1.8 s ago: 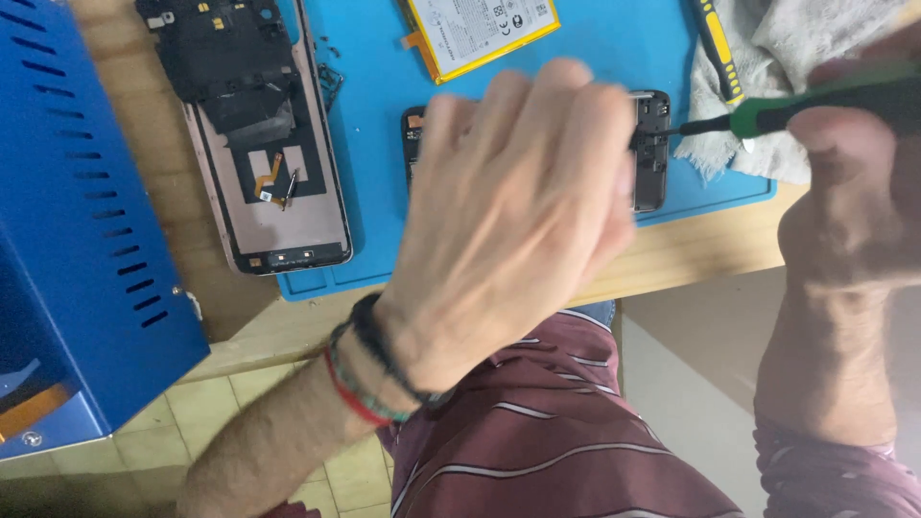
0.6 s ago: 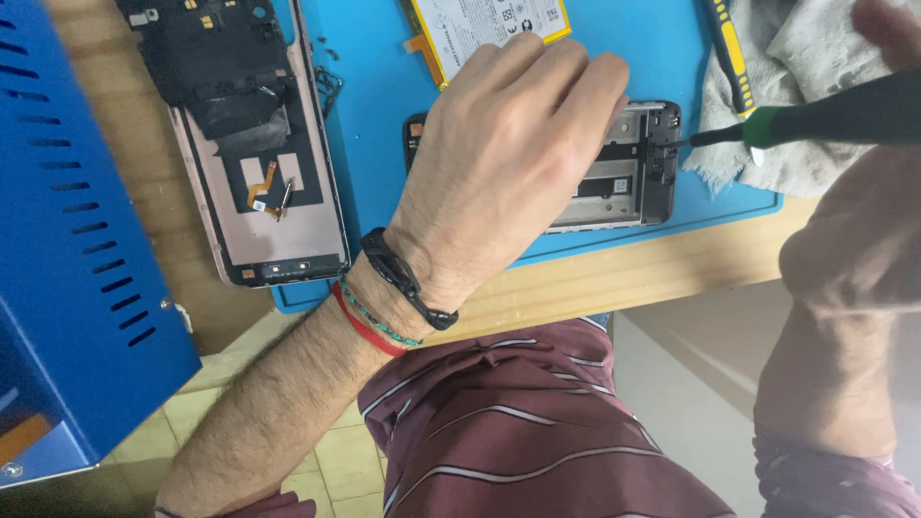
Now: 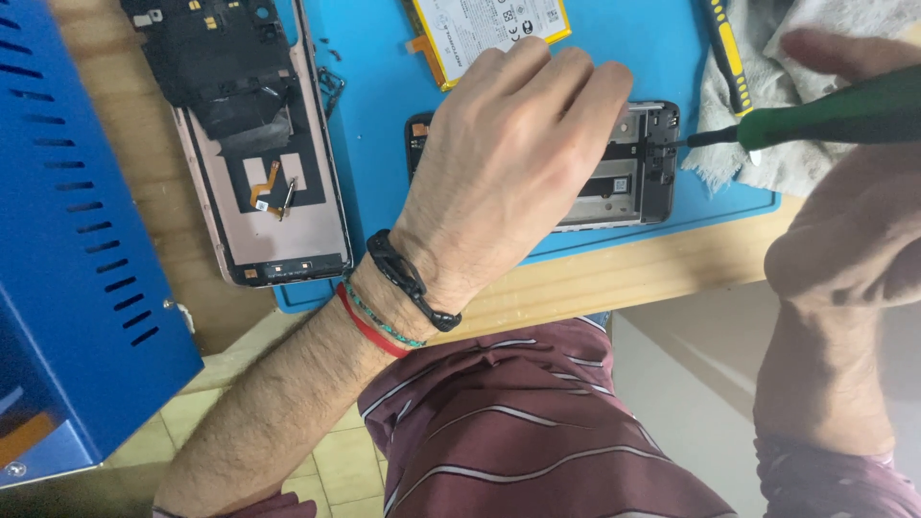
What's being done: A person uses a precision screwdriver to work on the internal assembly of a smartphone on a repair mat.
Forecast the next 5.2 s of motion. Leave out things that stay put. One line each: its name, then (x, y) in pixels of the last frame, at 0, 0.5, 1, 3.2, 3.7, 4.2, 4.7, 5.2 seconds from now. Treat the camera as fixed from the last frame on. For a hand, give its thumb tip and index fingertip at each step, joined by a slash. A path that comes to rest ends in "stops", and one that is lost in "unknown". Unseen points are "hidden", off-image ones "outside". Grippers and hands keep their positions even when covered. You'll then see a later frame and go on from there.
green and black precision screwdriver: (806, 124) (802, 153) (806, 129) (818, 147) (839, 141) (835, 137) (805, 147) (786, 135)
opened smartphone chassis: (541, 168) (542, 172) (548, 170) (570, 130) (553, 158) (550, 159) (547, 158) (535, 161)
left hand: (596, 73)/(584, 118) (601, 75)/(582, 121) (616, 73)/(583, 122) (669, 88)/(647, 119) (659, 74)/(651, 122) (662, 72)/(642, 121) (620, 85)/(616, 139) (616, 84)/(606, 142)
right hand: outside/(804, 48) (813, 137)/(812, 154) (831, 148)/(763, 76) (920, 169)/(870, 110) outside/(864, 109) outside/(860, 111) (866, 135)/(797, 140) (755, 115)/(696, 124)

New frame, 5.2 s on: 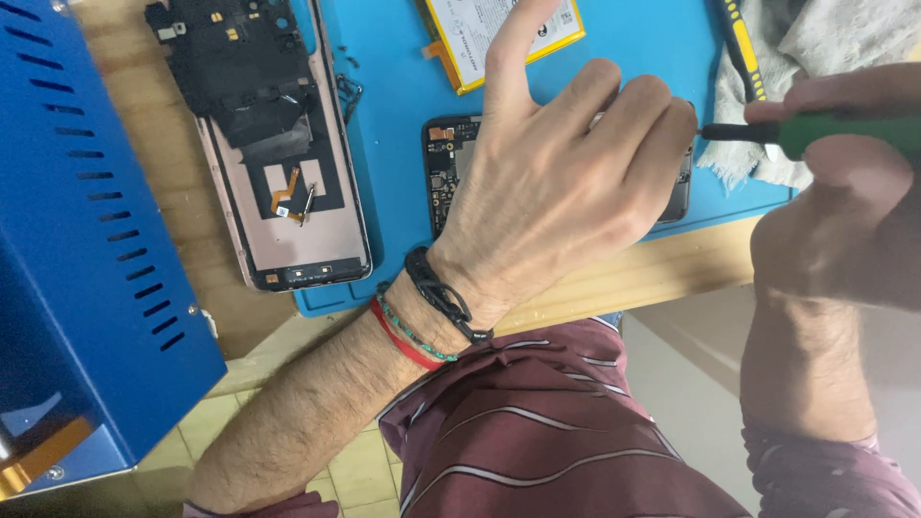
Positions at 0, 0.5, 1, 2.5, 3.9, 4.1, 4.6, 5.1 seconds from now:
green and black precision screwdriver: (809, 137) (822, 145) (810, 122) (804, 105) (783, 115) (788, 115) (840, 83) (812, 98)
left hand: (640, 92)/(628, 150) (643, 84)/(637, 149) (634, 86)/(629, 158) (657, 78)/(649, 120) (642, 157)/(634, 202) (645, 166)/(632, 211) (661, 169)/(646, 204) (664, 169)/(641, 209)
right hand: (778, 118)/(715, 127) (880, 138)/(807, 143) (854, 148)/(824, 163) (882, 102)/(861, 93) (833, 90)/outside (671, 135)/(657, 134) outside (797, 83)/(894, 44)

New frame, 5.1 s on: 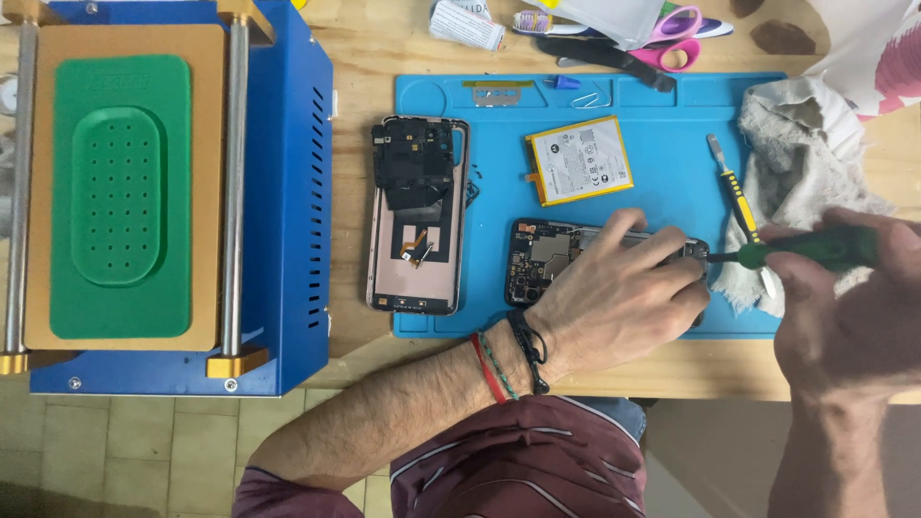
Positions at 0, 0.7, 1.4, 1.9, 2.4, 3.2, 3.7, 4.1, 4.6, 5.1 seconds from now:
green and black precision screwdriver: (792, 252) (796, 266) (794, 263) (797, 253) (799, 249) (914, 301) (888, 324) (880, 334) (891, 329) (804, 239)
opened smartphone chassis: (607, 270) (606, 271) (610, 266) (611, 267) (612, 267) (641, 260) (656, 245) (662, 243) (652, 255) (643, 272)
left hand: (687, 279)/(669, 304) (693, 279)/(673, 297) (676, 234)/(661, 245) (669, 239)/(669, 245) (669, 239)/(672, 248) (671, 244)/(703, 246) (713, 241)/(723, 245) (717, 236)/(724, 245) (714, 269)/(723, 232) (706, 343)/(721, 230)
right hand: (781, 241)/(841, 228) (727, 248)/(749, 254) (762, 272)/(840, 247) (813, 255)/(823, 226) (778, 254)/(852, 226) outside outside/(897, 313) outside/(879, 323) (919, 289)/(856, 327) (797, 232)/(850, 218)

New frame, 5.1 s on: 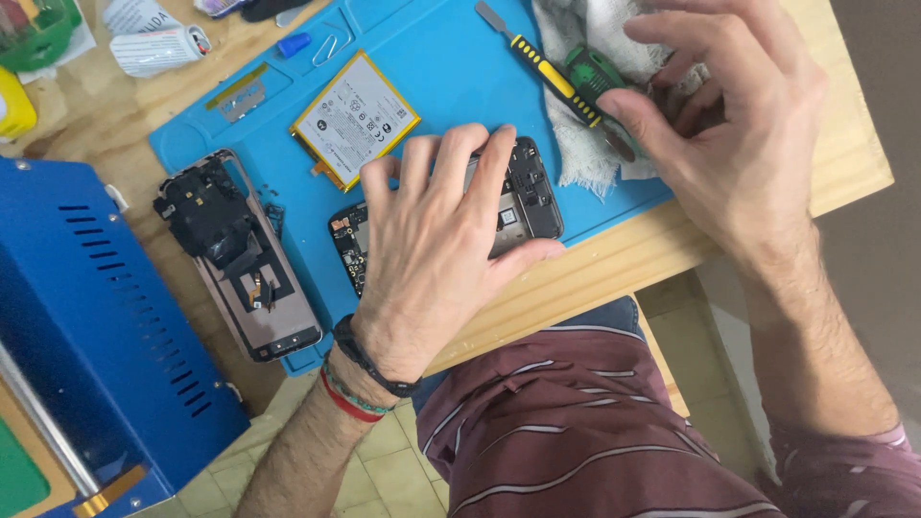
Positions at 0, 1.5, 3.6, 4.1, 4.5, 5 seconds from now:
green and black precision screwdriver: (602, 89) (424, 112) stops
opened smartphone chassis: (449, 219) (523, 270) (414, 329) (404, 325) (402, 320) (408, 315)
left hand: (566, 253)/(499, 133) (608, 363)/(550, 234) (503, 442)/(484, 283) (489, 440)/(465, 273) (486, 427)/(461, 262) (502, 418)/(458, 261)
right hand: (598, 81)/(638, 35) (587, 128)/(577, 74) (252, 8)/outside outside outside outside

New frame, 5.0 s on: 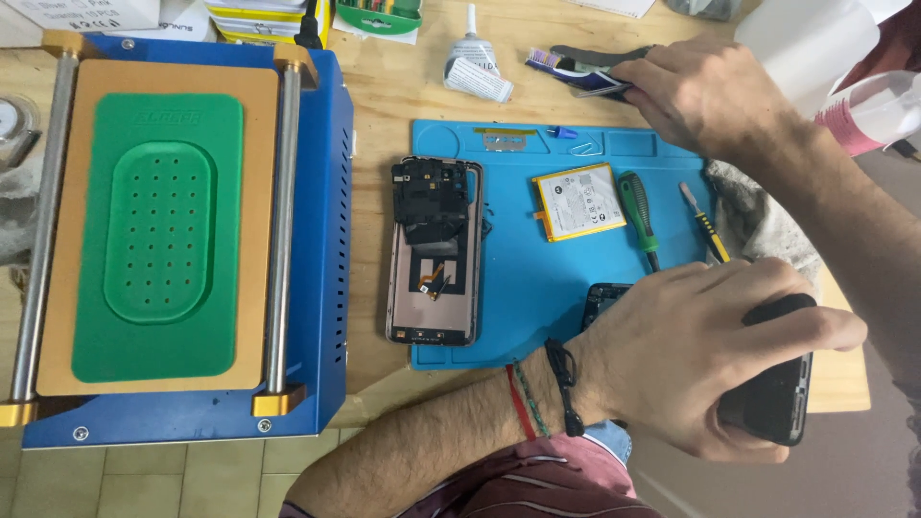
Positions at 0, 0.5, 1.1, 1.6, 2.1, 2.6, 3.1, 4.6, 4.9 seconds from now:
opened smartphone chassis: (705, 355) (706, 357) (736, 355) (757, 351) (738, 320) (773, 312) (821, 334) (829, 349) (825, 347)
metal tweezers: hidden hidden hidden hidden outside (854, 325) (847, 336) outside outside
bunch of tools (toothbrush, pink scissors, black strip): (602, 70) (607, 61) (627, 81) (627, 81) (627, 81) (627, 81) (627, 81) (627, 81) hidden
left hand: (802, 453)/(848, 330) (796, 455)/(849, 336) (790, 394)/(849, 321) (855, 438)/(837, 268) (822, 391)/(764, 254) (827, 338)/(822, 255) (874, 359)/(874, 306) (904, 398)/(902, 296) (899, 408)/(904, 300)
right hand: (630, 88)/(624, 69) (627, 80)/(633, 64) (679, 118)/(669, 129) unknown

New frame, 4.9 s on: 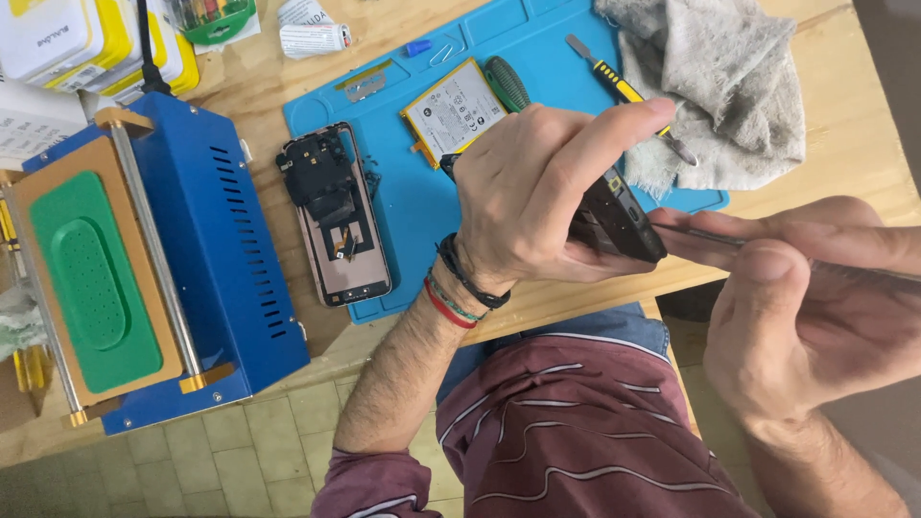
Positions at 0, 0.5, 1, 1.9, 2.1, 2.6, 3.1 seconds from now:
metal tweezers: (792, 259) (778, 265) (769, 269) (756, 275) (756, 295) (747, 291) (738, 297)
left hand: (677, 251)/(654, 116) (665, 247)/(666, 121) (668, 255)/(656, 121) (665, 249)/(643, 130) (651, 237)/(643, 132) (658, 247)/(645, 131) (653, 246)/(639, 132)
right hand: (781, 231)/(770, 224) (739, 356)/(776, 331) (751, 273)/(685, 291) (761, 246)/(739, 240) (743, 261)/(767, 271) (729, 264)/(794, 266) (785, 315)/(684, 250)

